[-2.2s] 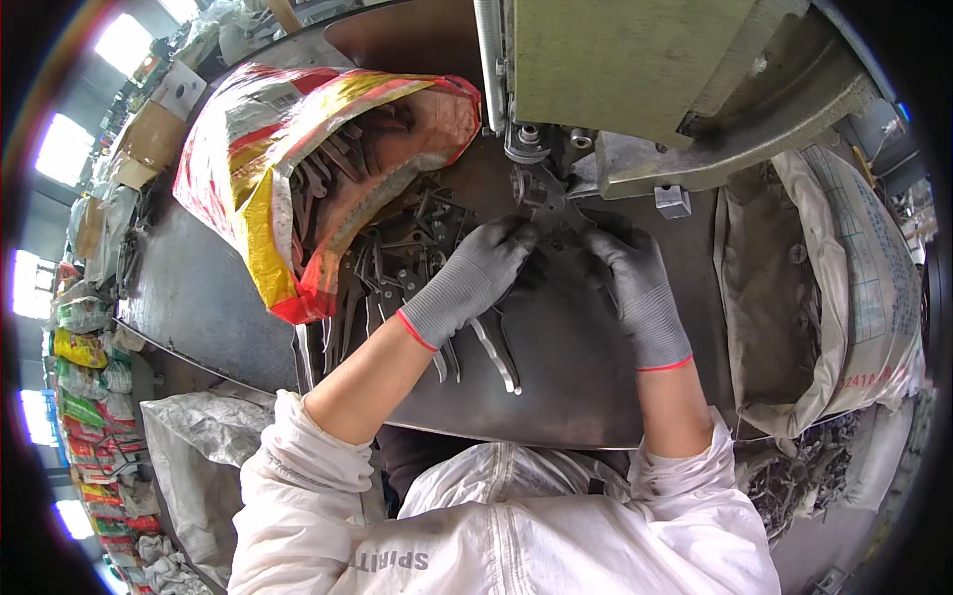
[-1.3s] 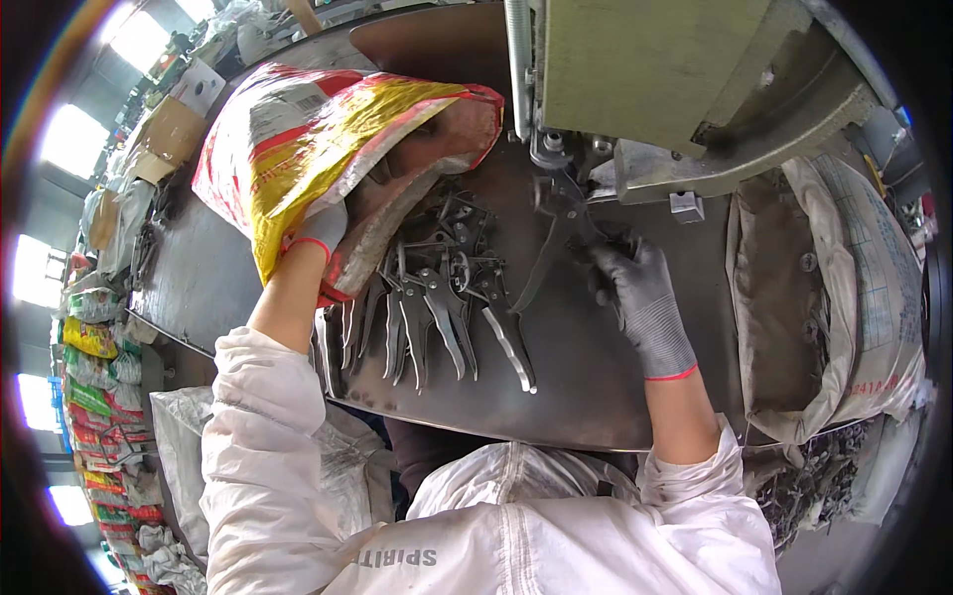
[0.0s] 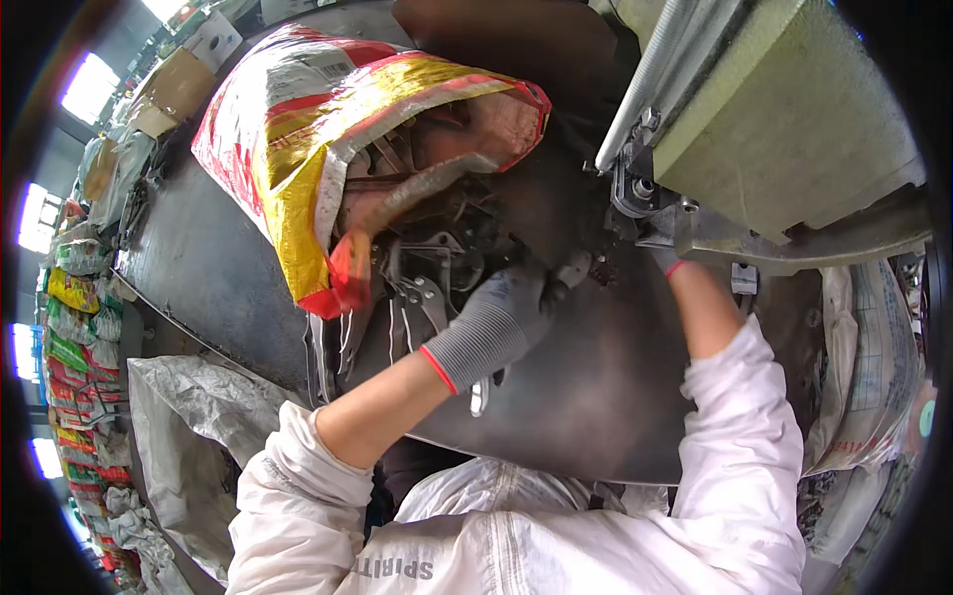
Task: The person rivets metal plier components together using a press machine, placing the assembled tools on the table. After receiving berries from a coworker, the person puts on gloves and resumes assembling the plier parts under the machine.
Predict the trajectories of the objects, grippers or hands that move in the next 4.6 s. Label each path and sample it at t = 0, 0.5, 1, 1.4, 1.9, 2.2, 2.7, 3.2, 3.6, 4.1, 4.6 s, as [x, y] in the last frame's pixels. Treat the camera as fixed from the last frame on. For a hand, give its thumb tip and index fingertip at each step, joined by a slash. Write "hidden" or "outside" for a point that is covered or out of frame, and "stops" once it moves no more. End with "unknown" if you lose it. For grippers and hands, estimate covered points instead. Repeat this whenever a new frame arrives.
steel plier handle piece: [564, 280] [565, 262] [589, 238] [593, 251] [578, 270] [597, 270] [587, 279] hidden hidden hidden hidden
steel plier handle piece: hidden hidden hidden hidden hidden hidden [479, 192] [554, 300] [544, 270] [551, 271] [587, 289]
hooked plier jaw piece: hidden [628, 259] [648, 276] [631, 284] [622, 278] [630, 283] [625, 284] hidden hidden hidden hidden
grey work glove with red cuff: [666, 256] [687, 270] [685, 330] [666, 322] [656, 328] [668, 349] [652, 347] [694, 360] [825, 414] [823, 375] [765, 476]
left hand: [557, 290]/[540, 292] [540, 285]/[540, 277] [580, 266]/[567, 255] [547, 287]/[556, 266] [383, 145]/[375, 116] [371, 159]/[361, 131] [456, 245]/[444, 208] [566, 302]/[563, 272] [538, 285]/[534, 279] [540, 286]/[537, 279] [576, 308]/[561, 292]
right hand: [636, 215]/[631, 190] [673, 217]/[667, 195] [649, 261]/[641, 244] [619, 258]/[607, 253] [624, 273]/[614, 262] [627, 280]/[619, 272] [613, 296]/[608, 279] [674, 311]/[682, 287] [811, 408]/[828, 377] [792, 354]/[802, 341] [774, 421]/[787, 438]

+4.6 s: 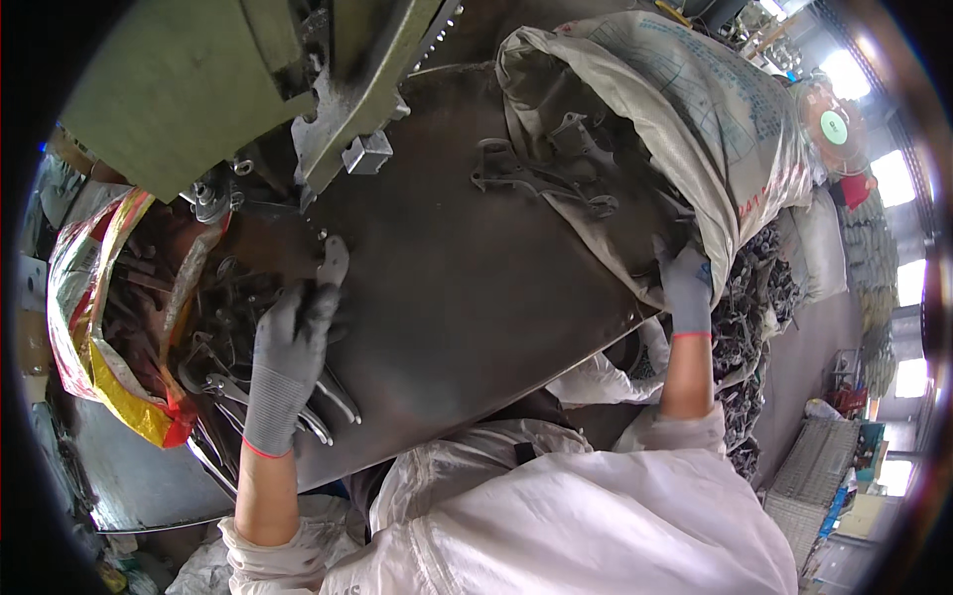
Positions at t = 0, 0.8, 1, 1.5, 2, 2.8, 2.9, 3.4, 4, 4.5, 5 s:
steel plier handle piece: [331, 269] [290, 238] [282, 237] [264, 246] [266, 257] [278, 283] [299, 270] [319, 281] [296, 316] [277, 350] [277, 350]
steel plier handle piece: hidden hidden hidden hidden hidden hidden hidden [272, 310] [279, 288] [270, 245] [280, 279]
hooked plier jaw piece: hidden [390, 219] [369, 223] [365, 221] [356, 237] [359, 241] [368, 245] [336, 257] hidden hidden hidden
hooked plier jaw piece: hidden hidden hidden hidden hidden [491, 167] [491, 167] [491, 167] [459, 147] [369, 218] [375, 225]
grey work glove with red cuff: [686, 286] [452, 244] [439, 243] [434, 247] [416, 249] [436, 269] [439, 274] [418, 291] [514, 194] [430, 256] [431, 257]
left hand: [327, 294]/[318, 288] [306, 269]/[308, 254] [303, 279]/[307, 246] [311, 263]/[318, 237] [317, 269]/[318, 258] [144, 326]/[128, 309] [148, 323]/[130, 304] [254, 328]/[244, 304] [306, 313]/[295, 281] [301, 259]/[304, 241] [158, 298]/[148, 289]
right hand: [653, 234]/[682, 239] [374, 206]/[373, 180] [352, 216]/[347, 200] [350, 225]/[346, 215] [339, 231]/[331, 225] [356, 248]/[352, 239] [359, 251]/[356, 246] [340, 266]/[332, 249] [456, 155]/[445, 128] [342, 226]/[339, 222] [362, 230]/[360, 221]

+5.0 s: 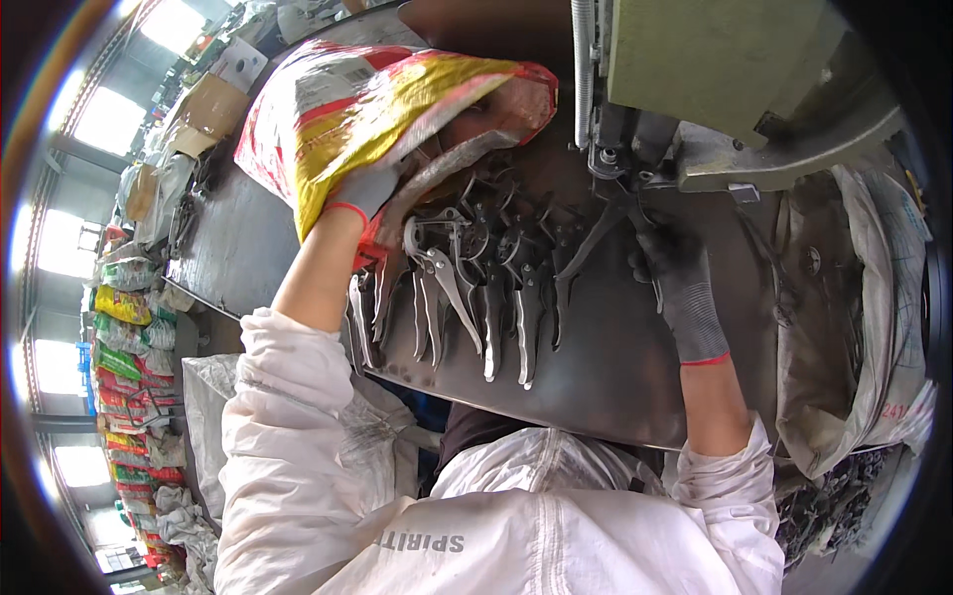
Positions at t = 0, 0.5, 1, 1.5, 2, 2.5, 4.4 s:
steel plier handle piece: [600, 226] [623, 240] [617, 317] [535, 309] [535, 309] [535, 309] hidden
steel plier handle piece: hidden [429, 144] [738, 254] [711, 232] [655, 207] [615, 231] hidden
hooked plier jaw piece: [762, 250] [762, 250] [762, 250] [716, 235] [653, 221] [644, 234] hidden
grey work glove with red cuff: [682, 290] [683, 305] [676, 317] [737, 314] [691, 291] [683, 289] hidden
left hand: [409, 152]/[397, 138] [403, 163]/[386, 141] [626, 280]/[625, 253] [588, 228]/[579, 214] [587, 224]/[594, 206] [461, 124]/[464, 107] [457, 205]/[477, 192]
right hand: [646, 230]/[643, 220] [638, 243]/[634, 237] [640, 251]/[642, 239] [705, 247]/[706, 251] [647, 220]/[636, 204] [642, 235]/[636, 222] [528, 331]/[524, 314]

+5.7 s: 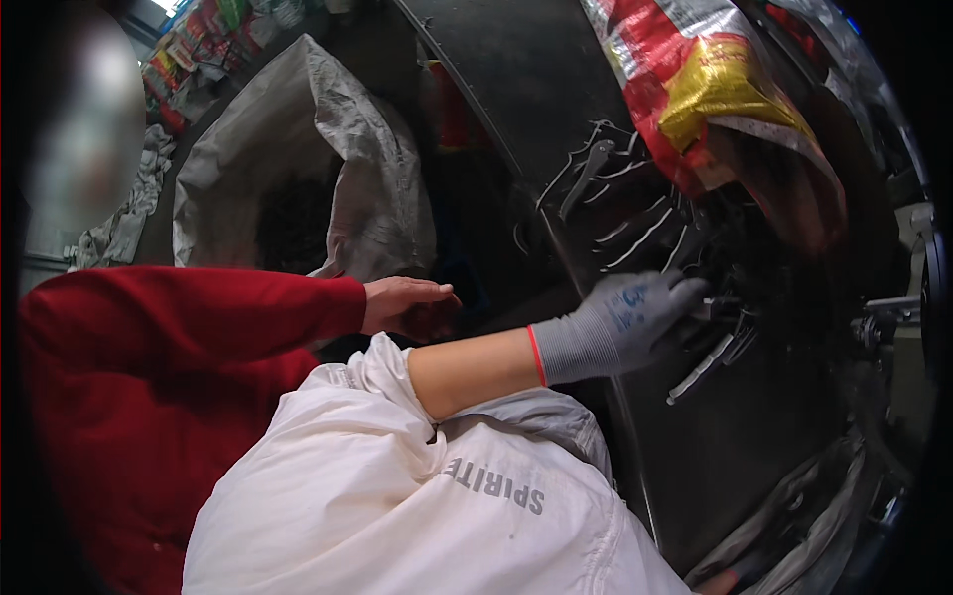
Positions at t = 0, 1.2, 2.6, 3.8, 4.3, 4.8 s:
grey work glove with red cuff: hidden [736, 546] [686, 434] [470, 143] [342, 224] [382, 241]
left hand: [684, 328]/[698, 284] [652, 253]/[679, 217] [785, 222]/[791, 184] [445, 183]/[451, 189] [408, 307]/[414, 301] [426, 307]/[441, 295]
right hand: [782, 527]/[793, 513] [774, 505]/[788, 478] [686, 414]/[699, 391] [606, 364]/[572, 329] [456, 287]/[440, 298] [456, 276]/[436, 298]

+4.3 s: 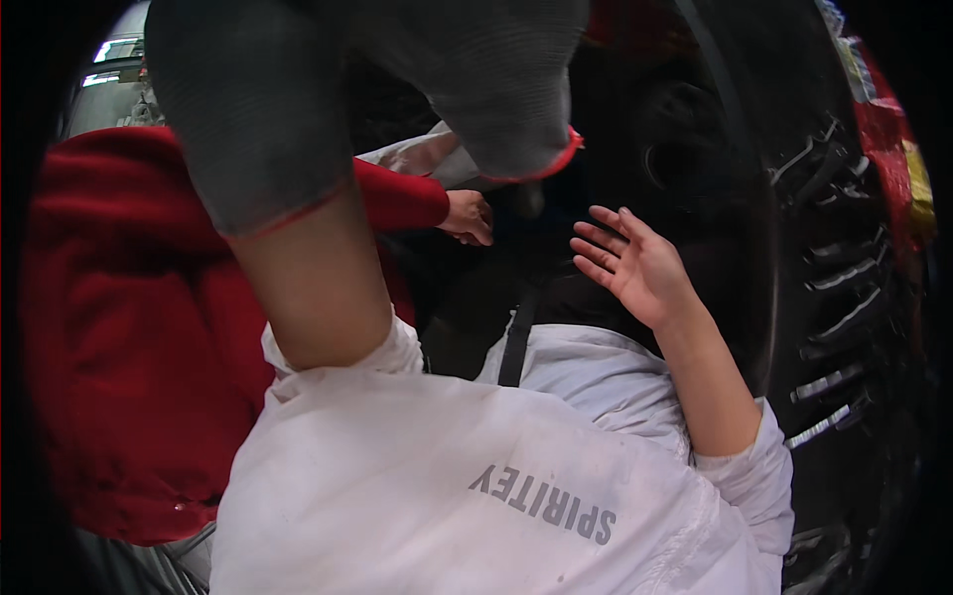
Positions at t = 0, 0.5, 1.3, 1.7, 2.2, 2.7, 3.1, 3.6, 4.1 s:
red berries: hidden hidden [619, 244] [601, 260] [580, 280] [627, 460] [639, 557] [606, 546] [594, 530]
grey work glove with red cuff: [499, 82] [539, 119] [560, 140] [722, 171] [709, 276] [717, 283] [740, 320] [779, 430] [744, 491]
left hand: [573, 223]/[576, 214] [586, 225]/[601, 213] [431, 274]/[440, 274] [413, 231]/[416, 259] [807, 403]/[862, 378] [710, 406]/[743, 390] [699, 390]/[718, 384] [718, 445]/[737, 449] [660, 528]/[665, 530]
right hand: [625, 211]/[595, 215] [615, 191]/[577, 207] [638, 190]/[592, 205] [569, 271]/[564, 268] [565, 298]/[559, 287] [678, 399]/[681, 383] [639, 549]/[646, 543] [603, 539]/[611, 531] [588, 524]/[601, 515]

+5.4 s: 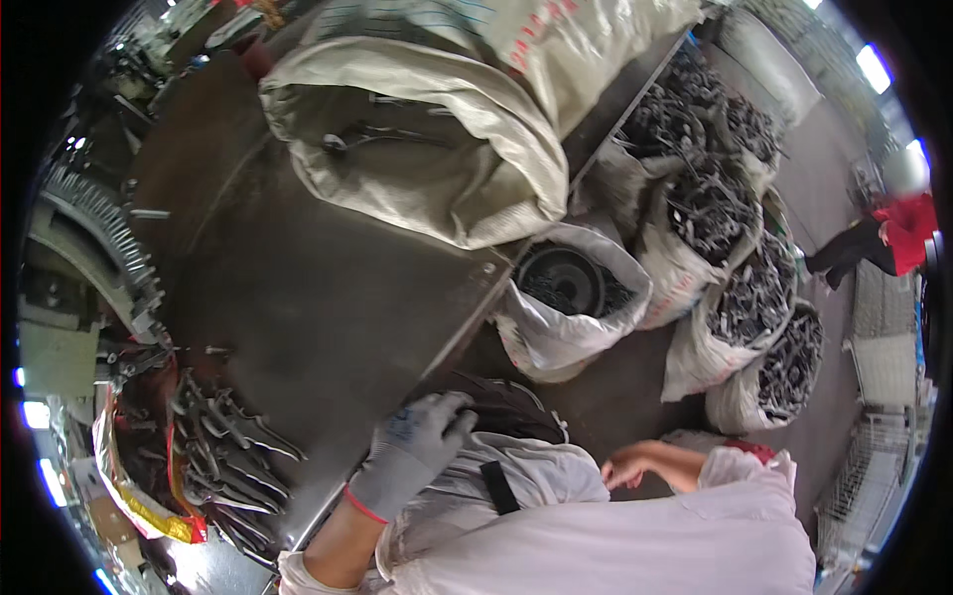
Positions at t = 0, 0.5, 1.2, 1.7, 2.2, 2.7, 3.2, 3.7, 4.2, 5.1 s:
grey work glove with red cuff: hidden hidden [364, 480] [367, 480] [363, 486] [335, 395] [301, 378] [289, 365] [214, 420] [260, 365]
left hand: [470, 418]/[463, 403] [486, 433]/[477, 414] [477, 419]/[472, 402] [497, 411]/[489, 395] [499, 411]/[493, 388] [263, 318]/[280, 303] [230, 352]/[208, 327] [326, 381]/[314, 362] [262, 429]/[244, 417] [276, 387]/[268, 375]
right hand: [606, 489]/[607, 489] [556, 455]/[561, 454] [594, 469]/[599, 466] [615, 328]/[611, 334] [543, 293]/[539, 284] [558, 287]/[556, 270] [565, 283]/[565, 270] [414, 404]/[375, 366] [236, 415]/[229, 421] [288, 366]/[269, 362]

